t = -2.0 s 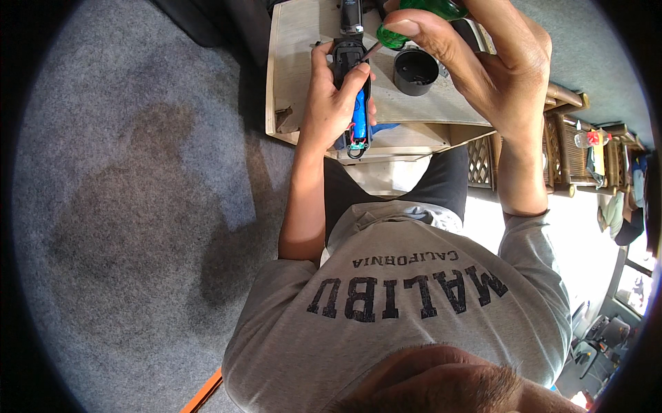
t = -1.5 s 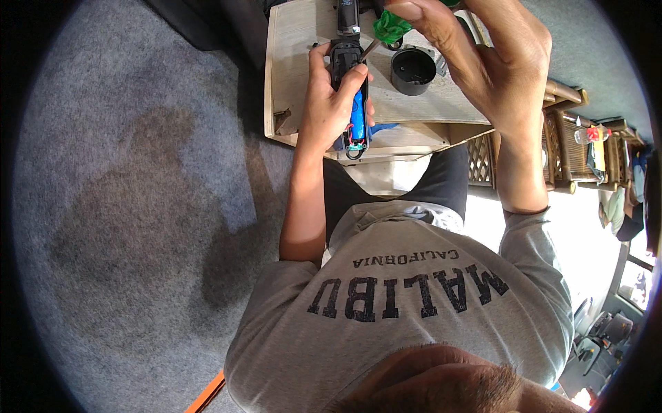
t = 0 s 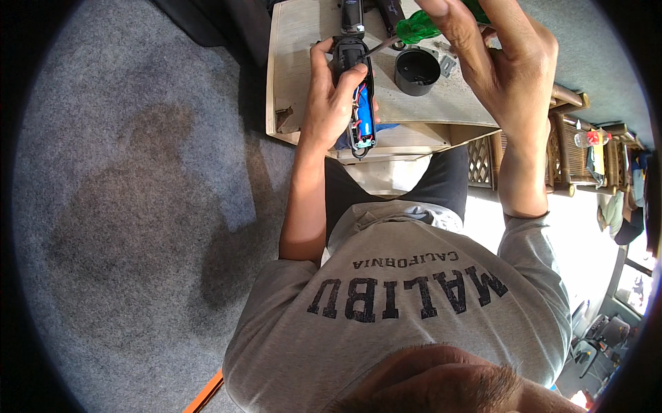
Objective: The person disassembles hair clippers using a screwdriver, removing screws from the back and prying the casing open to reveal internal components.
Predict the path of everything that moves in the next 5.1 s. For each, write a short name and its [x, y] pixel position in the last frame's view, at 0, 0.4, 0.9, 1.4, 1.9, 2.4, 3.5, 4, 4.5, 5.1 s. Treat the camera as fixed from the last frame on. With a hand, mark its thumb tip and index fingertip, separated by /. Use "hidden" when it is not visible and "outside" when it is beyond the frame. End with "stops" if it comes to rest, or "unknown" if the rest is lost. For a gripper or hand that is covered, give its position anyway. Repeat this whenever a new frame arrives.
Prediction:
left hand: [361, 68]/[347, 47] [368, 70]/[345, 43] [372, 76]/[351, 43] stops
right hand: outside [439, 23]/[465, 3] [478, 58]/[496, 42] [477, 101]/[508, 76] [478, 112]/[509, 91] [476, 110]/[505, 92] [472, 131]/[500, 99] [478, 112]/[500, 89] [479, 106]/[507, 85] [473, 104]/[507, 82]

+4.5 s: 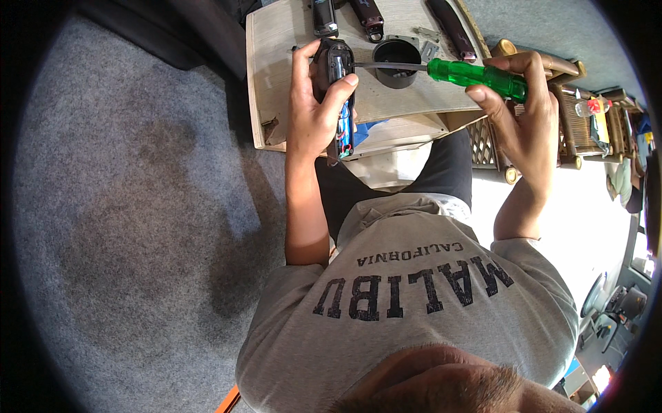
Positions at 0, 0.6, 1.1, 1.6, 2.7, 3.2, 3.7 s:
right hand: [464, 92]/[493, 64] [458, 90]/[492, 61] [459, 95]/[490, 65] [453, 95]/[472, 74] [413, 58]/[428, 54] [407, 72]/[411, 51] [406, 78]/[410, 58]

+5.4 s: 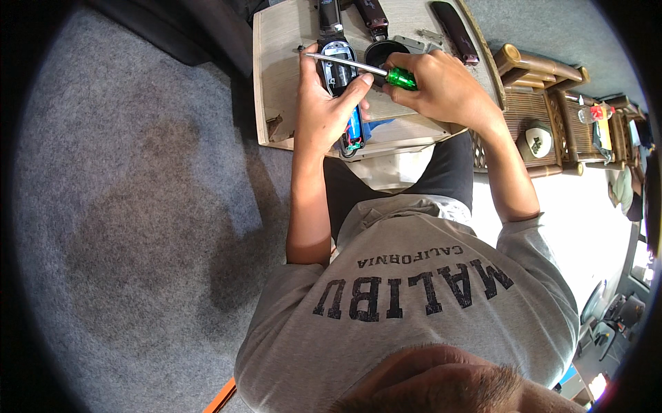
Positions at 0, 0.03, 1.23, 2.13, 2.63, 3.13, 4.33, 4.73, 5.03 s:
right hand: [395, 89]/[393, 67] [393, 89]/[393, 67] [386, 87]/[391, 64] [378, 73]/[383, 64] [377, 63]/[381, 65] [375, 52]/[376, 57] [426, 26]/[408, 14] [423, 48]/[403, 13] [383, 36]/[385, 19]

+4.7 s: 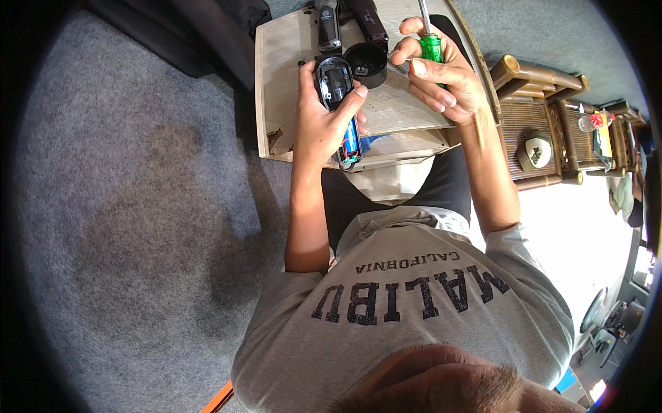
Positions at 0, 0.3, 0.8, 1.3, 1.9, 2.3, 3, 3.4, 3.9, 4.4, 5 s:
right hand: [418, 65]/[399, 31] [381, 53]/[383, 35] [381, 36]/[390, 37] [384, 58]/[390, 50] [395, 73]/[400, 61] [444, 79]/[435, 56] [475, 143]/[441, 123] [483, 184]/[403, 103] [419, 109]/[416, 82] [403, 69]/[409, 66] [401, 61]/[408, 53]

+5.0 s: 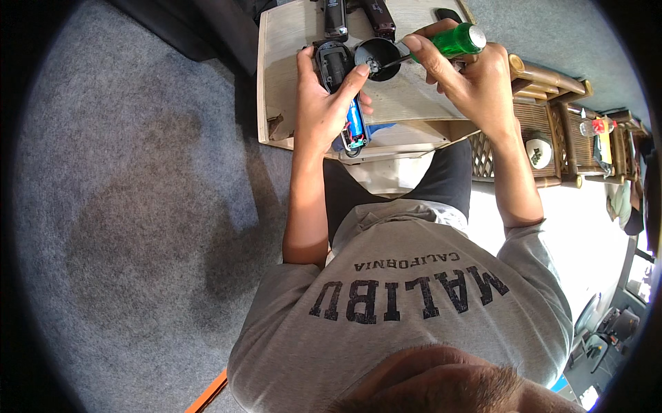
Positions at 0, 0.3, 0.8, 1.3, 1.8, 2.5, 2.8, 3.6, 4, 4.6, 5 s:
left hand: [369, 68]/[334, 55] [368, 68]/[335, 55] [368, 69]/[335, 55] [368, 67]/[338, 54] [367, 67]/[335, 54] [364, 66]/[333, 54] [363, 61]/[333, 54] [349, 57]/[328, 54] [351, 59]/[330, 54] [343, 56]/[326, 55] [343, 57]/[331, 57]
right hand: [409, 50]/[416, 42] [412, 48]/[416, 40] [408, 47]/[416, 43] [406, 47]/[417, 45] [418, 27]/[420, 54] [445, 9]/[431, 33] [445, 9]/[430, 33] outside/[464, 9] [397, 39]/[400, 32] [392, 59]/[382, 48] [399, 45]/[395, 36]

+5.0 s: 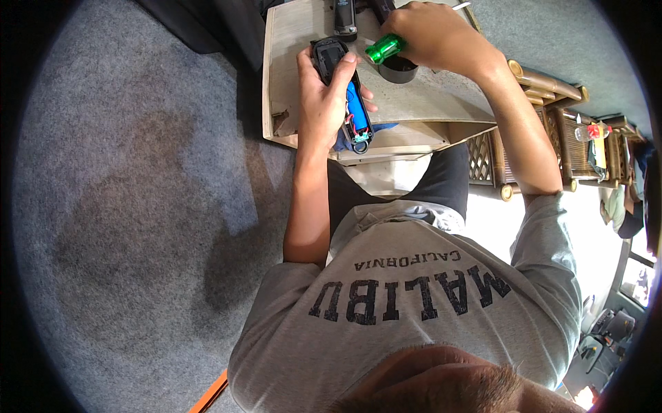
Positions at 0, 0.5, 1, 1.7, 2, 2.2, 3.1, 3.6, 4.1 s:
left hand: [353, 56]/[340, 55] [354, 56]/[337, 54] [354, 56]/[338, 53] [353, 56]/[341, 54] [361, 65]/[343, 53] [365, 85]/[347, 53] [352, 88]/[347, 48] [346, 80]/[354, 55] [344, 76]/[354, 54]
right hand: [406, 47]/[403, 38] [402, 53]/[382, 43] [400, 54]/[388, 39] [398, 35]/[391, 19] [406, 59]/[402, 46] [392, 78]/[393, 64] [370, 74]/[367, 59] [365, 72]/[371, 53] [565, 108]/[514, 37]

